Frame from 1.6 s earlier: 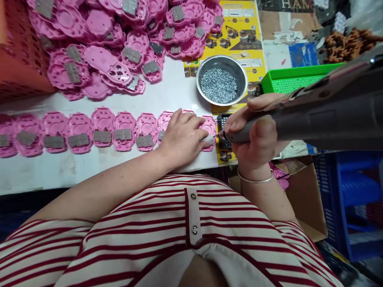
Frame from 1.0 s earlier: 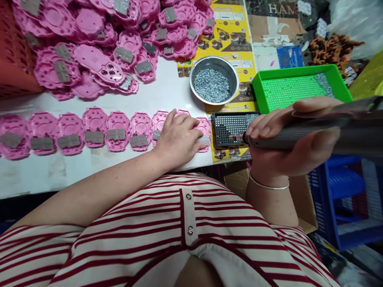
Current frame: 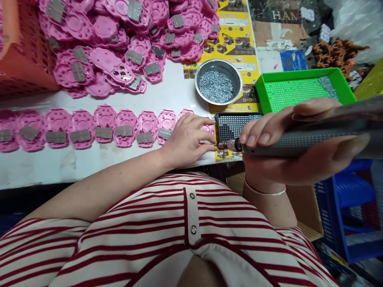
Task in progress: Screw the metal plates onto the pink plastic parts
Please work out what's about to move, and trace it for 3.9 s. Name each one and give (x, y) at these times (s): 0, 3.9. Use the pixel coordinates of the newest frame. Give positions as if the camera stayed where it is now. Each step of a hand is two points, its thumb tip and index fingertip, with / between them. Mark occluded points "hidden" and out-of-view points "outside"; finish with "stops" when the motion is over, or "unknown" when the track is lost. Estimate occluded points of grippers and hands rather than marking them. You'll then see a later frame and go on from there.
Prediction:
gray electric screwdriver: (311, 137) (286, 132)
left hand: (213, 145)/(215, 139) (205, 143)/(206, 135)
right hand: (340, 132)/(292, 110) (228, 138)/(224, 116)

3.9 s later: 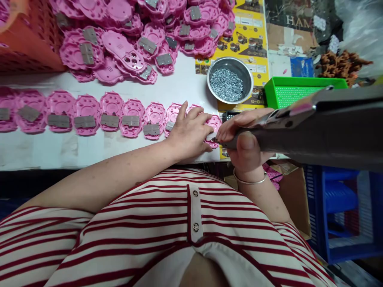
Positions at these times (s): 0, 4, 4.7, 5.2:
gray electric screwdriver: (305, 136) (319, 152) (312, 147) (313, 150)
left hand: (211, 142)/(212, 134) (214, 143)/(212, 142) (214, 153)/(209, 153) (214, 148)/(215, 150)
right hand: (244, 137)/(240, 116) (343, 152)/(324, 122) (268, 122)/(275, 90) (336, 144)/(323, 121)

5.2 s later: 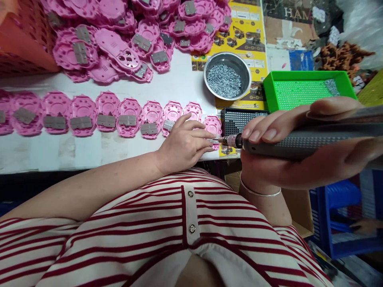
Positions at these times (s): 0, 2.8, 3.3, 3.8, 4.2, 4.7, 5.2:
gray electric screwdriver: (312, 141) (329, 164) (321, 157) (313, 150) (308, 144) (298, 125) (285, 107)
pink plastic part with metal plate: (193, 117) (193, 117) (193, 117) (193, 117) (192, 119) (194, 120) (196, 126)
left hand: (213, 146)/(214, 147) (211, 146)/(207, 147) (215, 153)/(209, 151) (210, 150)/(208, 136) (193, 121)/(192, 119) (194, 126)/(195, 122) (196, 133)/(197, 129)

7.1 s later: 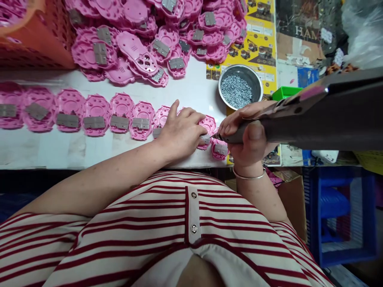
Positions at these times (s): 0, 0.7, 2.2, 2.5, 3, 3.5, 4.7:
gray electric screwdriver: hidden (361, 156) hidden (309, 149) (303, 143) (301, 137) (311, 141)
left hand: (202, 137)/(206, 135) (204, 140)/(204, 135) (216, 151)/(212, 145) (206, 146)/(205, 133) (205, 145)/(209, 133) stops

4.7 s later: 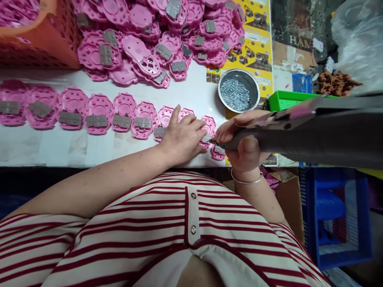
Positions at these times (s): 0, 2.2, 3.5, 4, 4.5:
gray electric screwdriver: (302, 137) (320, 161) hidden (343, 137) (339, 132)
left hand: (204, 145)/(207, 135) (211, 152)/(211, 143) (203, 142)/(204, 134) (202, 148)/(203, 136) (203, 147)/(204, 137)
right hand: (242, 140)/(233, 113) (374, 160)/(301, 131) unknown

